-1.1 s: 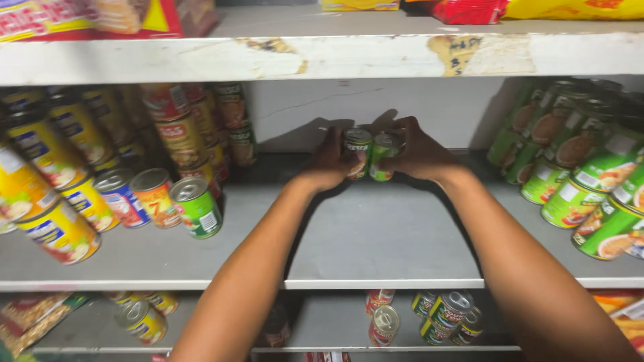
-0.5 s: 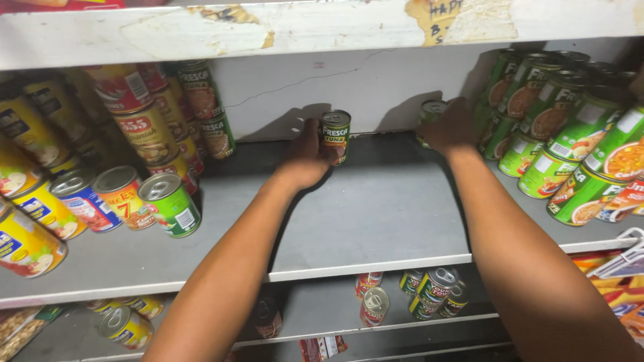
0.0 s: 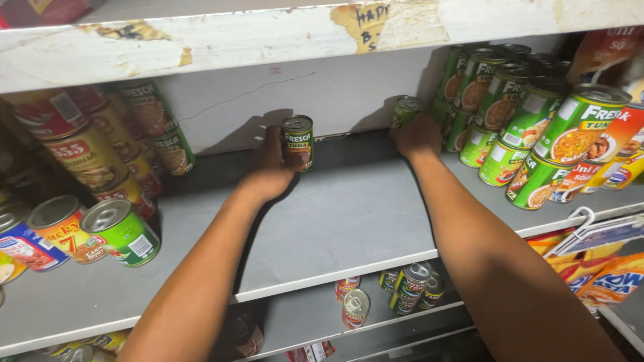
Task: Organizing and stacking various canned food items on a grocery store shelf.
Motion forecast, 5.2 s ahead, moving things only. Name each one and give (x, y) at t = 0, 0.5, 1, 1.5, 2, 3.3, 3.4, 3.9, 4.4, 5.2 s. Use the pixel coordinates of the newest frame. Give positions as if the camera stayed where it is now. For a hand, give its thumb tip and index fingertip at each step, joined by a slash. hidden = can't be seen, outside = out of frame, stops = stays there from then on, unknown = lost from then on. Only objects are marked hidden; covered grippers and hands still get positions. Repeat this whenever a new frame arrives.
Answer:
green and brown Fresca tuna can: (298, 143) (296, 142) (299, 143) (300, 142) (312, 127) (445, 74) (445, 74) (442, 80) stops
light green Fresca tuna can: (406, 116) (415, 111) (424, 117) (424, 112) (425, 119) stops
left hand: (307, 156)/(286, 131) (305, 155)/(286, 134) (307, 155)/(287, 133) (307, 154)/(289, 134) (316, 141)/(295, 119) (441, 83)/(426, 54) (440, 82)/(424, 52) (414, 92)/(397, 75) (255, 177)/(235, 151) (172, 231)/(155, 199)
right hand: (390, 130)/(415, 123) (405, 120)/(428, 115) (390, 119)/(405, 94) (393, 133)/(405, 116) (357, 138)/(358, 137) (435, 188)/(440, 181) (441, 197)/(446, 189) (382, 142)/(389, 136) (346, 146)/(346, 140) (152, 90)/(173, 52)

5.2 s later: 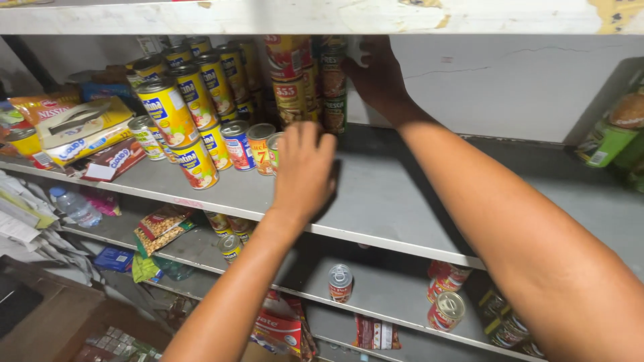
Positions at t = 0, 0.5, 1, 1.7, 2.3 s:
green and brown Fresca tuna can: (333, 78) (334, 76) (365, 84) (457, 128) (447, 142)
green and brown Fresca tuna can: (334, 115) (334, 115) (357, 115) (390, 116) (409, 130)
green Fresca tuna can: (333, 46) (331, 44) (406, 44) (506, 80) (505, 88)
left hand: (326, 170)/(325, 141) (368, 141)/(371, 127) (367, 124)/(342, 83) (401, 132)/(387, 100) (424, 152)/(404, 120)
right hand: (340, 64)/(364, 36) (320, 43)/(325, 21) (371, 56)/(390, 41) (467, 101)/(486, 78) (467, 108)/(481, 97)

